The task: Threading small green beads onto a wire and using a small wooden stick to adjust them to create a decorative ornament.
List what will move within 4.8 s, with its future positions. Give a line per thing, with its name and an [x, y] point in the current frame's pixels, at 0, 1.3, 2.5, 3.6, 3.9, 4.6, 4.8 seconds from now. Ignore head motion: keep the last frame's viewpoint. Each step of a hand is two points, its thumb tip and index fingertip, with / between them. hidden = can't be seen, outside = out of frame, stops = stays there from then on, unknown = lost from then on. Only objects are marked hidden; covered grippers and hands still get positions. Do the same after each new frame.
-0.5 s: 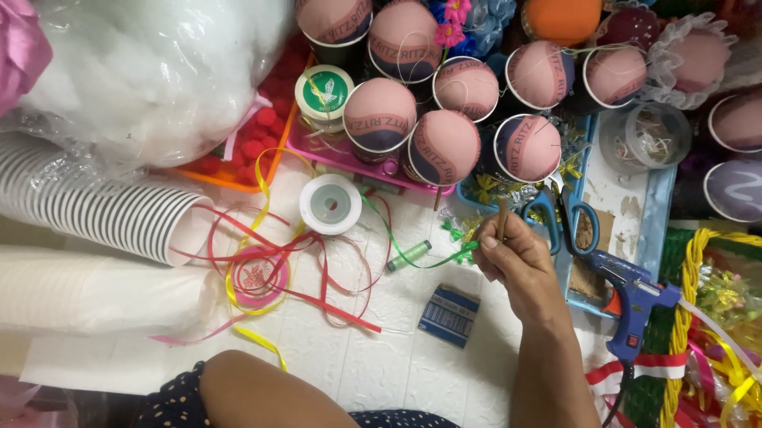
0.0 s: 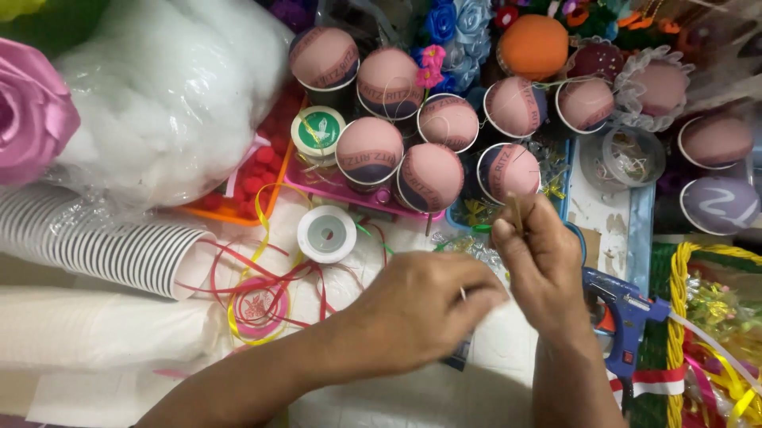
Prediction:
small wooden stick: [517, 215] [490, 262] [546, 187] [522, 191] [520, 188] [521, 183] [521, 182]
left hand: [503, 303]/[495, 305] [495, 208]/[507, 197] [483, 191]/[486, 198] [479, 192]/[472, 203] [477, 192]/[468, 209] [487, 205]/[485, 213] [479, 205]/[485, 206]
right hand: [498, 223]/[502, 238] [501, 206]/[492, 211] [511, 191]/[509, 203] [500, 197]/[505, 216] stops

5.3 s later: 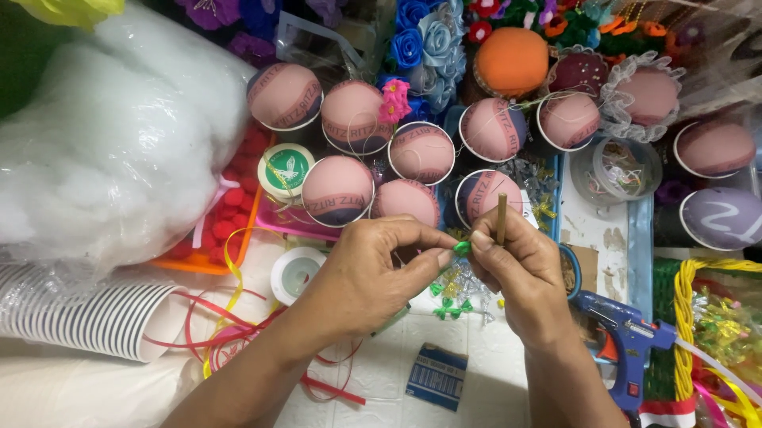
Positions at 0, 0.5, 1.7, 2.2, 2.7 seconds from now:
small wooden stick: [501, 221] [494, 229] [452, 258] [448, 259] [463, 262]
green ribbon with small bow: [461, 248] [459, 249] [441, 268] [442, 265] hidden
left hand: [447, 256]/[460, 252] [446, 249]/[456, 257] [448, 278]/[470, 241] [442, 272]/[467, 247] [445, 275]/[432, 276]
right hand: [478, 237]/[480, 253] [473, 239]/[496, 266] [467, 262]/[471, 273] [466, 263]/[470, 273] [462, 265]/[472, 276]

